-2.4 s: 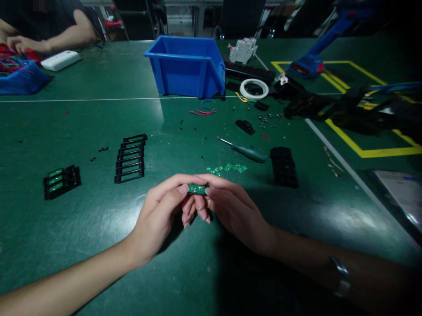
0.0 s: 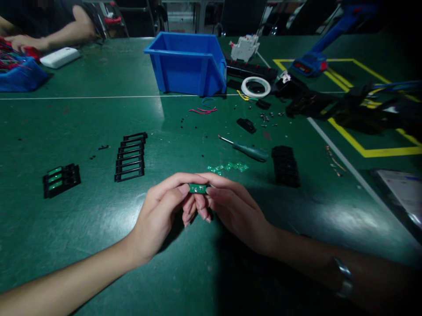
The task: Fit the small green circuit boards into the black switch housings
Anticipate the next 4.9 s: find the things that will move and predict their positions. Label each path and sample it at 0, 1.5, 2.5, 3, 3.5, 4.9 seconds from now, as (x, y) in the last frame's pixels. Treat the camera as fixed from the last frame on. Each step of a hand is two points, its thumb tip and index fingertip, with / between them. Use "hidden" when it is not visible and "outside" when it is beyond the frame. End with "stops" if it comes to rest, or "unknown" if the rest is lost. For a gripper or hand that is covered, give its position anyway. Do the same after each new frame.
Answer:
left hand: (191, 184)/(207, 183) (192, 181)/(210, 183) (196, 184)/(211, 185) (195, 186)/(208, 185) (193, 188)/(208, 187) (192, 195)/(211, 190)
right hand: (207, 187)/(191, 195) (210, 180)/(204, 207) (206, 182)/(196, 205) (203, 195)/(188, 188) (201, 198)/(191, 194) (197, 207)/(186, 199)

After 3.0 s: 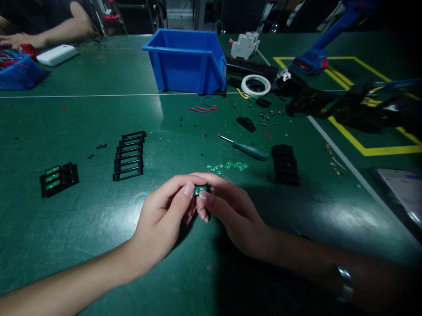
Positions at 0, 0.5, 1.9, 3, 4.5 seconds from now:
small green circuit board: (200, 190) (200, 190) (200, 196) (199, 196) (202, 201)
black switch housing: (200, 190) (201, 189) (201, 195) (199, 196) (202, 200)
left hand: (194, 186)/(208, 184) (193, 188)/(208, 186) (191, 194)/(210, 189) (194, 192)/(213, 196) (194, 198)/(210, 197)
right hand: (202, 194)/(187, 187) (200, 197)/(190, 194) (197, 207)/(185, 199) (205, 190)/(184, 196) (211, 197)/(188, 183)

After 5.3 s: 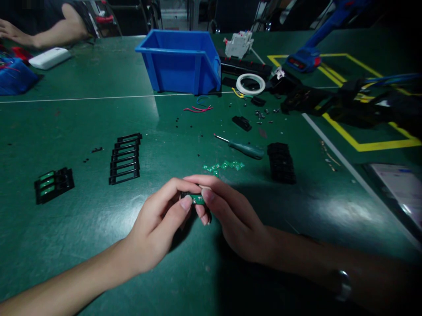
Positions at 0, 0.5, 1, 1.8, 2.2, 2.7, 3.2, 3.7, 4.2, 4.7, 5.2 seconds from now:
small green circuit board: (197, 200) (196, 199) (195, 198) (195, 198) (195, 198) (197, 197) (197, 194) (192, 181) (191, 179) hidden hidden
black switch housing: (196, 198) (195, 198) (195, 197) (195, 197) (195, 197) (197, 196) (197, 193) (192, 180) (190, 178) stops
left hand: (191, 199)/(206, 196) (190, 194)/(206, 196) (189, 192)/(204, 194) (190, 194)/(202, 196) (189, 193)/(202, 194) (188, 192)/(206, 192) (188, 192)/(204, 189) (185, 182)/(197, 175) (185, 181)/(194, 169) (186, 179)/(193, 167) (187, 183)/(193, 169)
right hand: (206, 196)/(184, 183) (205, 194)/(184, 182) (206, 196)/(184, 182) (206, 196)/(183, 182) (206, 197)/(183, 181) (207, 196)/(184, 180) (208, 194)/(186, 176) (205, 181)/(193, 169) (207, 176)/(206, 175) (205, 180)/(203, 178) (198, 182)/(200, 182)

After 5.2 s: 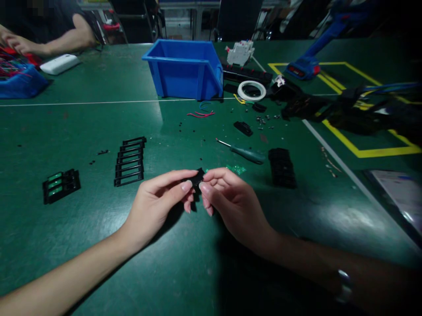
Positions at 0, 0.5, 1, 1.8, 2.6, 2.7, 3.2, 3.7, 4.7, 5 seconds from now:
small green circuit board: hidden hidden (189, 202) (199, 180) (200, 181) (201, 181) (203, 177) (207, 178) stops
black switch housing: (196, 179) (186, 171) (182, 177) (186, 176) (194, 183) stops
left hand: (190, 185)/(197, 172) (182, 178)/(188, 166) (173, 170)/(184, 173) (179, 173)/(188, 169) (190, 182)/(198, 180) (190, 181)/(198, 179) (190, 182)/(198, 179) (192, 183)/(198, 179) stops
right hand: (202, 184)/(203, 185) (201, 184)/(199, 188) (191, 208)/(186, 203) (203, 183)/(200, 180) (206, 183)/(203, 180) (206, 181)/(204, 178) (208, 181)/(201, 174) (210, 181)/(207, 176) stops

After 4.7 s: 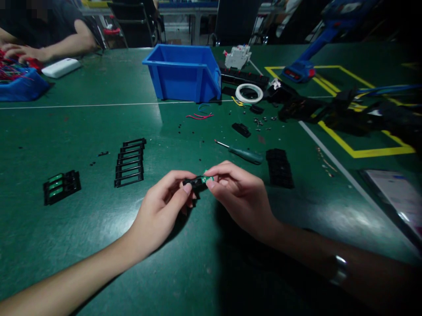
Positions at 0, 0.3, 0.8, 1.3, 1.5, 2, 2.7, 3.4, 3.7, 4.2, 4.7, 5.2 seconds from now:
small green circuit board: (207, 180) (207, 180) (205, 185) (203, 189) (203, 191) (202, 194) (202, 195) (193, 186) (195, 183) stops
black switch housing: (195, 184) (195, 184) (195, 186) (198, 190) (199, 191) (199, 193) (200, 195) (195, 186) stops
left hand: (192, 184)/(196, 179) (193, 185)/(197, 179) (194, 186)/(198, 181) (195, 187)/(201, 189) (193, 186)/(200, 190) (193, 188)/(201, 195) (196, 192)/(200, 196) (187, 183)/(191, 184) (191, 184)/(198, 177) (191, 184)/(199, 175) stops
right hand: (209, 181)/(205, 177) (209, 184)/(205, 179) (203, 190)/(197, 183) (198, 198)/(191, 187) (198, 199)/(190, 187) (202, 205)/(190, 191) (199, 204)/(189, 193) (199, 194)/(201, 188) (203, 184)/(201, 187) (203, 186)/(201, 188) (204, 186)/(201, 193) (205, 183)/(205, 194)

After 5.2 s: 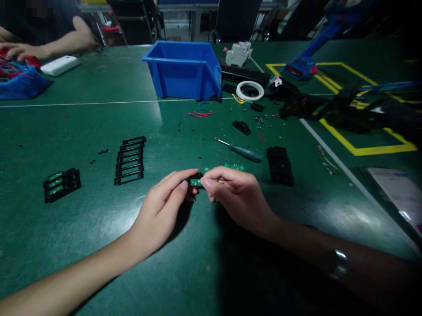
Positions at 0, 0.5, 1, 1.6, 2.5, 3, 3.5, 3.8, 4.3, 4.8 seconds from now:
left hand: (188, 183)/(199, 172) (188, 182)/(200, 176) (188, 181)/(201, 176) (188, 183)/(201, 176) (189, 183)/(201, 176) (191, 184)/(201, 179) stops

